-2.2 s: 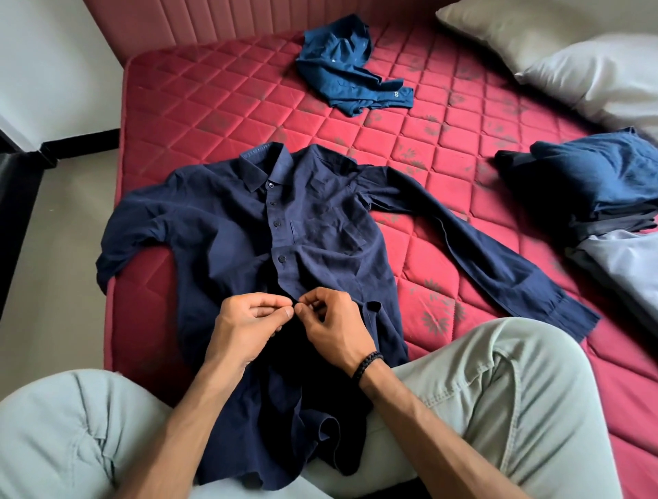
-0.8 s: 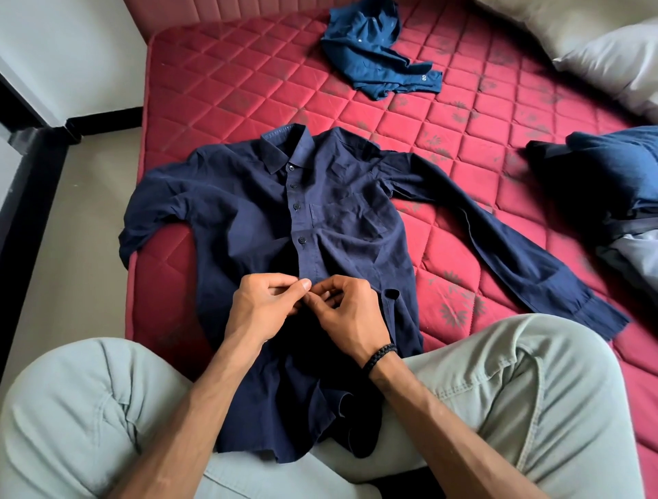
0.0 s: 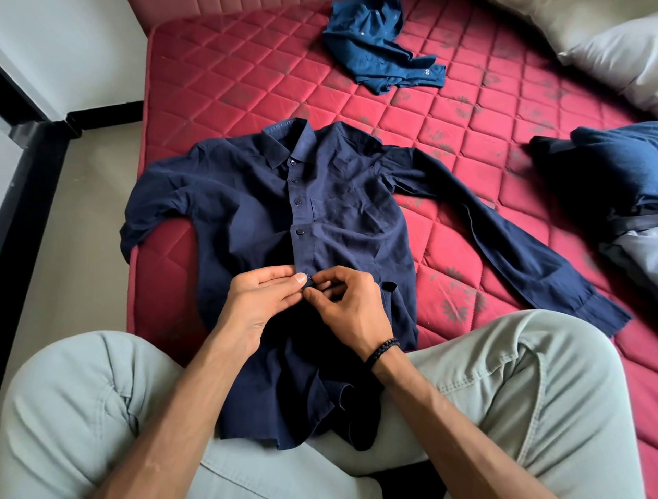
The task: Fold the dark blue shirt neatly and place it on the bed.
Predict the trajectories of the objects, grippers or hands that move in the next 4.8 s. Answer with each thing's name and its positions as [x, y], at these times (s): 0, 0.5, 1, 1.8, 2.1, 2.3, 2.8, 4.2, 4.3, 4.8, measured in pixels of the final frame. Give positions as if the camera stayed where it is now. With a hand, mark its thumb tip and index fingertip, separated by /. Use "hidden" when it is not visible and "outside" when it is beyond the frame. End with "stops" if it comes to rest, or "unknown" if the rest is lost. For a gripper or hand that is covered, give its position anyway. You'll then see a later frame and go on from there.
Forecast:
left hand: [305, 277]/[295, 268] [303, 277]/[299, 268] [303, 277]/[297, 266] [312, 265]/[308, 264] [311, 269]/[303, 267] [308, 273]/[302, 270] [302, 274]/[296, 265] [307, 267]/[299, 263] [306, 266]/[299, 261] [304, 261]/[299, 257]
right hand: [305, 290]/[313, 286] [311, 280]/[314, 281] [306, 290]/[314, 284] [314, 278]/[318, 279] [312, 278]/[316, 280] [312, 284]/[316, 283] [306, 285]/[313, 286] [313, 272]/[312, 286] [312, 272]/[312, 285] [306, 274]/[311, 282]

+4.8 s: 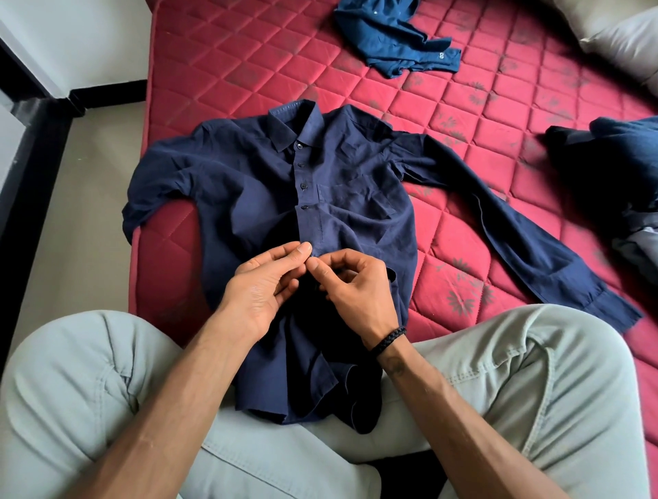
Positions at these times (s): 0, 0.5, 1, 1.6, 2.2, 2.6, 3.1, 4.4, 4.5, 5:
dark navy button-up shirt: [311, 236] [311, 236] [313, 237] [317, 239] [316, 240] [318, 238] [305, 242] [309, 249] stops
left hand: [309, 247]/[304, 243] [306, 251]/[301, 248] [318, 257]/[310, 250] [319, 254]/[309, 234] [312, 257]/[311, 234] [322, 260]/[310, 224] [290, 231]/[279, 220] [322, 290]/[320, 288] [325, 288]/[324, 282] [324, 286]/[324, 276]
right hand: [310, 261]/[316, 269] [313, 261]/[318, 272] [326, 267]/[325, 267] [324, 266]/[329, 273] [329, 261]/[323, 268] [333, 247]/[327, 265] [297, 302]/[318, 290] [336, 280]/[342, 285] [335, 281]/[340, 286] [333, 286]/[339, 285]

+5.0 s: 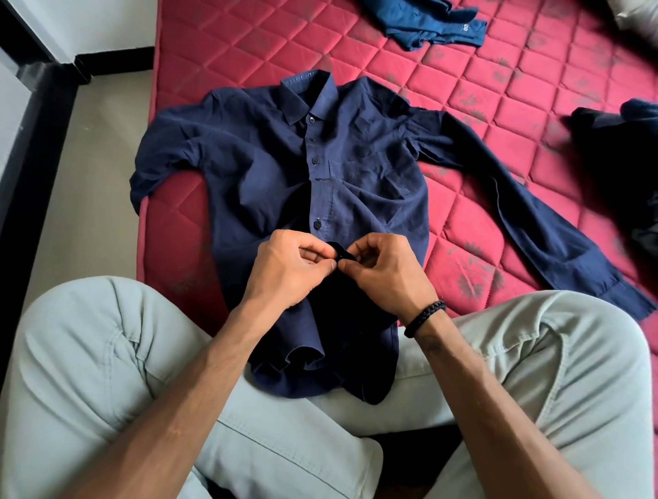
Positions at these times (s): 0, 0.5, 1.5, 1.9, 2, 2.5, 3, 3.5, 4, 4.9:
left hand: [334, 262]/[334, 253] [334, 260]/[327, 253] [339, 262]/[327, 256] [333, 253]/[318, 248] [335, 250]/[320, 244] [330, 249]/[316, 243] [338, 228]/[326, 231] [322, 240]/[315, 234] [325, 244]/[320, 238] [333, 235]/[324, 231]
right hand: [342, 263]/[349, 263] [342, 262]/[338, 258] [346, 261]/[336, 256] [342, 257]/[336, 249] [341, 257]/[333, 248] [339, 248]/[335, 251] [337, 250]/[341, 247] [334, 244]/[329, 239] [336, 247]/[330, 242] [337, 250]/[345, 248]

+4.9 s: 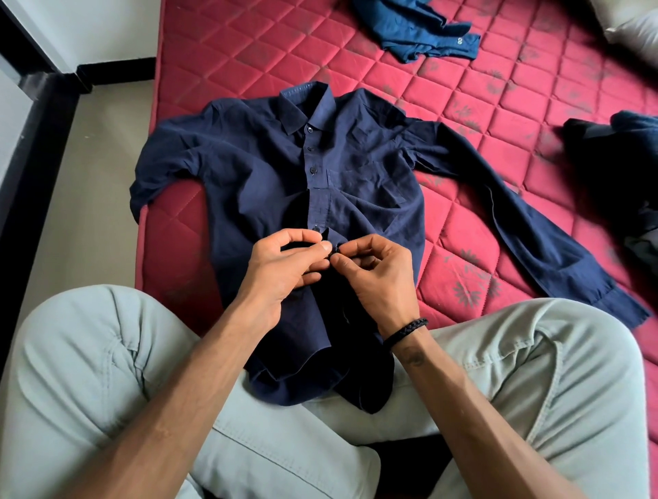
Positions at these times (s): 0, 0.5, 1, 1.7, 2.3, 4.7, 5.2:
dark navy button-up shirt: [321, 225] [319, 224] [327, 221] [327, 223] [317, 234] hidden outside
left hand: [330, 244]/[322, 239] [322, 244]/[312, 236] [327, 247]/[320, 236] [328, 249]/[316, 236] [328, 301]/[328, 262] unknown
right hand: [335, 258]/[342, 257] [328, 250]/[332, 253] [337, 249]/[346, 257] [342, 248]/[340, 256] [320, 282]/[330, 293] unknown

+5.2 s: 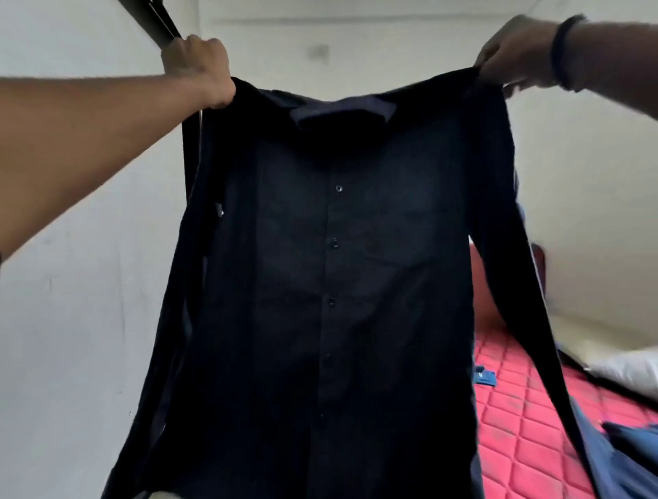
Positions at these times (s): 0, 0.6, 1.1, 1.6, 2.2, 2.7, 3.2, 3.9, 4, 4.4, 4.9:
dark navy button-up shirt: [416, 331] [480, 394] [621, 273] [518, 421] [407, 477] [396, 481] [413, 494] [415, 497] [417, 495] [424, 472] [415, 490]

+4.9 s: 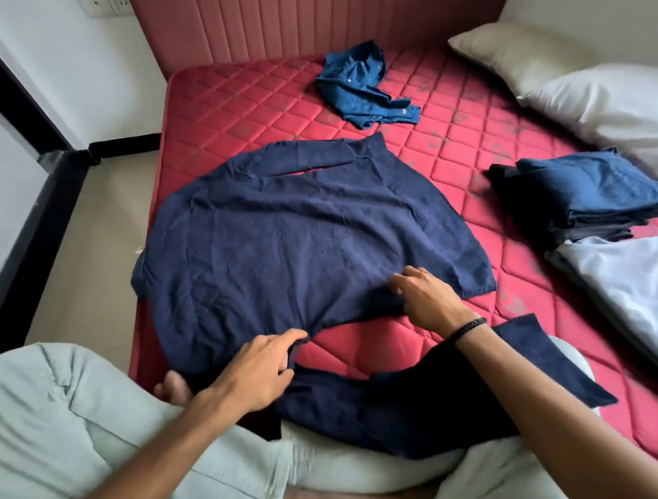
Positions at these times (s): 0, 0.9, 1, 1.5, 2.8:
dark navy button-up shirt: [308, 252] [302, 264] [303, 259] [302, 242] [317, 237]
left hand: [292, 373]/[308, 332] [195, 176]/[187, 187] [200, 174]/[192, 183] [241, 201]/[235, 184] [215, 288]/[204, 262]
right hand: [411, 301]/[397, 292] [369, 168]/[364, 164] [370, 162]/[366, 161] [313, 195]/[312, 179] [435, 291]/[430, 253]

